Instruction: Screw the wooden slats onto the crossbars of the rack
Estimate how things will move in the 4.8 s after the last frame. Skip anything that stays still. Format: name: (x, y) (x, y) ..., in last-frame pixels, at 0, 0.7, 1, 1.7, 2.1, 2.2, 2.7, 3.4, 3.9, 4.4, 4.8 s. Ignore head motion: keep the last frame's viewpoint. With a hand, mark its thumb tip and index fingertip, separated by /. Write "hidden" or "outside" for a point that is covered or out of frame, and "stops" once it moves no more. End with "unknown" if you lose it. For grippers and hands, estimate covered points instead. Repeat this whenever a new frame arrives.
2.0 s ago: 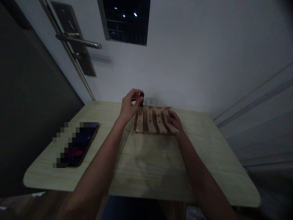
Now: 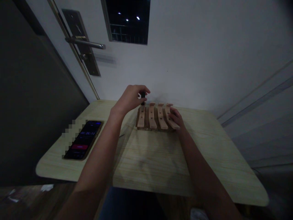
left hand: (146, 99)/(150, 95) (146, 96)/(144, 93) (144, 95)/(148, 89) (147, 96)/(146, 91) (144, 95)/(145, 90) (143, 96)/(145, 91) (146, 96)/(147, 91) (146, 95)/(148, 91) (149, 97)/(150, 94) (146, 97)/(150, 89) (148, 96)/(148, 92)

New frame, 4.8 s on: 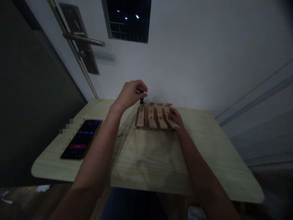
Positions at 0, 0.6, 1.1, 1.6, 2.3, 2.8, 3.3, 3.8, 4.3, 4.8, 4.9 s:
left hand: (147, 95)/(147, 91) (142, 95)/(147, 91) (145, 97)/(146, 94) (143, 94)/(149, 92) (141, 94)/(149, 92) (147, 95)/(147, 94) (143, 95)/(148, 90) stops
right hand: (168, 113)/(168, 110) (167, 113)/(168, 109) (168, 114)/(168, 109) (168, 113)/(167, 109) (168, 113)/(168, 109) (168, 113)/(168, 109) (168, 113)/(168, 110) (171, 109)/(169, 107) (144, 122)/(142, 115) (138, 128)/(135, 123) (138, 128)/(136, 123)

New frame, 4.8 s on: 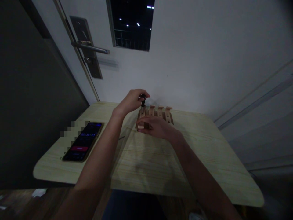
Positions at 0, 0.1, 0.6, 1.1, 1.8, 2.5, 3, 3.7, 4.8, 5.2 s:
left hand: (142, 99)/(150, 98) (142, 99)/(150, 98) (143, 99)/(150, 98) (146, 101)/(147, 97) (142, 107)/(145, 104) (141, 108)/(143, 105) stops
right hand: (139, 131)/(137, 126) (139, 131)/(137, 126) (139, 129)/(138, 126) (149, 107)/(148, 99) (145, 104)/(140, 99) (144, 103)/(138, 95) (145, 102)/(139, 96) (143, 102)/(138, 98) stops

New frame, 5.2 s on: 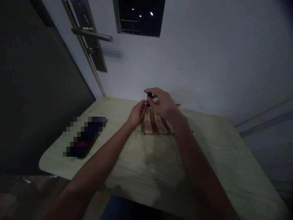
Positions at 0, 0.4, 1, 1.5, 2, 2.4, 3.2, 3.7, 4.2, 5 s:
right hand: (149, 98)/(143, 93) (148, 98)/(146, 95) (147, 98)/(144, 94) (150, 99)/(145, 91) (152, 100)/(144, 90) (151, 100)/(146, 93) (147, 100)/(144, 97) (147, 102)/(142, 95) (151, 98)/(147, 91) (153, 98)/(148, 89)

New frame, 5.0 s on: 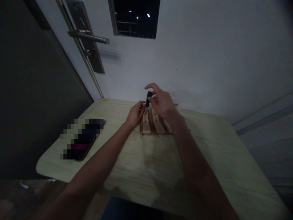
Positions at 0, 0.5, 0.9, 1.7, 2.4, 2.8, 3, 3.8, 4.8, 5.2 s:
right hand: (151, 99)/(145, 90) (149, 98)/(144, 93) (149, 98)/(145, 92) (149, 98)/(147, 95) (149, 99)/(147, 99) (152, 99)/(145, 92) stops

